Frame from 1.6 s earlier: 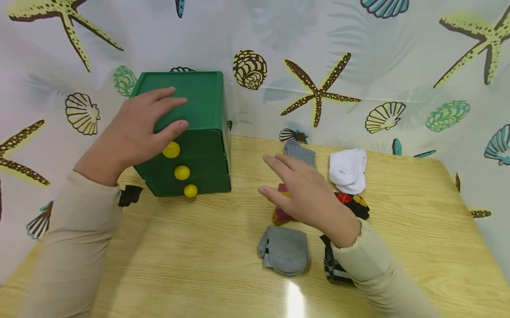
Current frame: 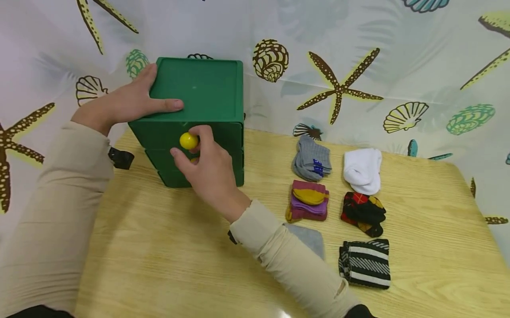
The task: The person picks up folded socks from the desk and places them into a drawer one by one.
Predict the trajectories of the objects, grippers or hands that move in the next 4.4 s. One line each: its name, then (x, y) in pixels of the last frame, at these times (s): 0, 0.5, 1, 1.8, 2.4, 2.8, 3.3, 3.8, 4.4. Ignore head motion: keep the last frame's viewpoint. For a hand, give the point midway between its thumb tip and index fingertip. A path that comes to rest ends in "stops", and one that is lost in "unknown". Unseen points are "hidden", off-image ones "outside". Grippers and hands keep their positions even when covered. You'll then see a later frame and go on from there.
green drawer with yellow knob: (185, 137) (184, 136) (184, 139) (184, 145) (182, 154) (180, 159) (177, 162) (176, 163) (174, 170)
right hand: (177, 144) (179, 141) (179, 146) (176, 163) (173, 178) (170, 187) (167, 195) (166, 200) (163, 214)

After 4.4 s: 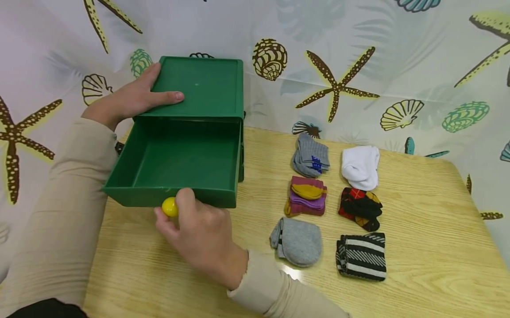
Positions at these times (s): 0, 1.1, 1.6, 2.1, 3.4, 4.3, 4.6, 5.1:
black argyle socks with red and yellow diamonds: (360, 207) (360, 207) (360, 207) (360, 207) (359, 210) (357, 186) (343, 178) (295, 155)
right hand: (165, 205) (171, 207) (269, 188) (341, 179) (337, 201) (334, 175) (321, 169) (281, 147)

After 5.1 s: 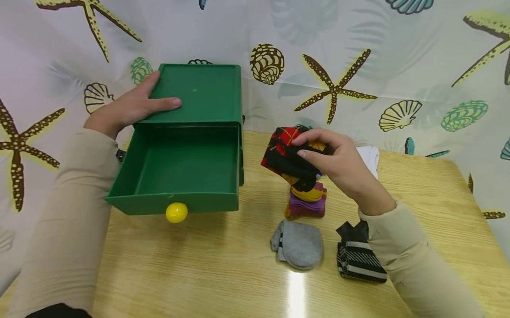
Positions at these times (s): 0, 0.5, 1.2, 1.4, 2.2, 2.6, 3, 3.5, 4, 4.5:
black argyle socks with red and yellow diamonds: (292, 157) (214, 153) (162, 174) (166, 175) (156, 179) stops
white folded socks: (369, 160) (369, 160) (369, 160) (369, 160) (369, 160) (369, 160) (369, 160) (369, 160) (362, 166) (360, 172)
right hand: (279, 149) (206, 140) (153, 163) (157, 163) (156, 171) (210, 141) (317, 135) (337, 152) (334, 159) (337, 164)

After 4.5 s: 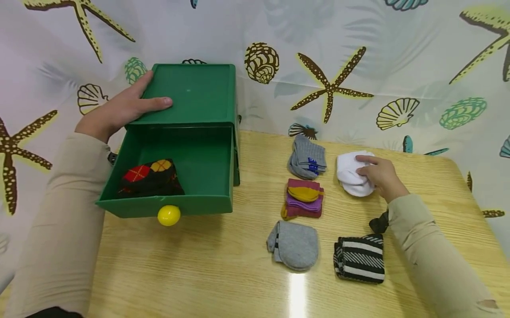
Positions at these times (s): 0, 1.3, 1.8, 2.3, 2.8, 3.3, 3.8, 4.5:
white folded socks: (355, 172) (262, 165) (186, 165) (189, 161) (187, 156) (199, 152) (196, 161) (196, 161)
right hand: (334, 163) (251, 148) (186, 151) (187, 150) (167, 170) (174, 179) (181, 187) (166, 213)

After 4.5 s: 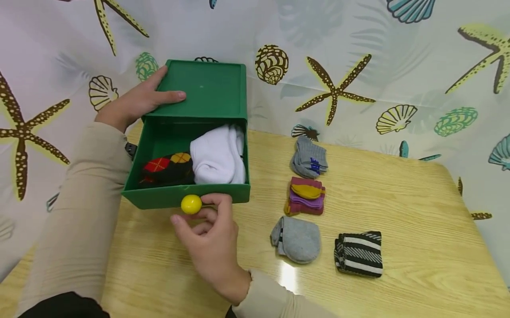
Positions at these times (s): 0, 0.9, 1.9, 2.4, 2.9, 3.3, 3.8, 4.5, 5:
green drawer with yellow knob: (190, 168) (187, 165) (188, 160) (190, 148) (194, 138) (196, 133) stops
right hand: (180, 203) (178, 196) (180, 186) (182, 165) (185, 148) (186, 140) (187, 136) (186, 136) (193, 151)

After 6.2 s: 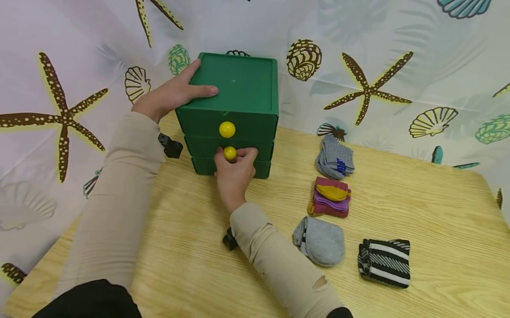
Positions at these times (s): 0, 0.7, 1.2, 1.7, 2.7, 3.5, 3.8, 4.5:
green drawer with yellow knob: (229, 149) (228, 157) (227, 164) (225, 172) (224, 177) stops
light gray folded socks with black stripes: (320, 241) (320, 241) (320, 241) (320, 241) (320, 241) (316, 241) (311, 233) (266, 179)
right hand: (217, 151) (216, 160) (215, 176) (213, 192) (256, 210) (303, 224) (297, 216) (258, 163)

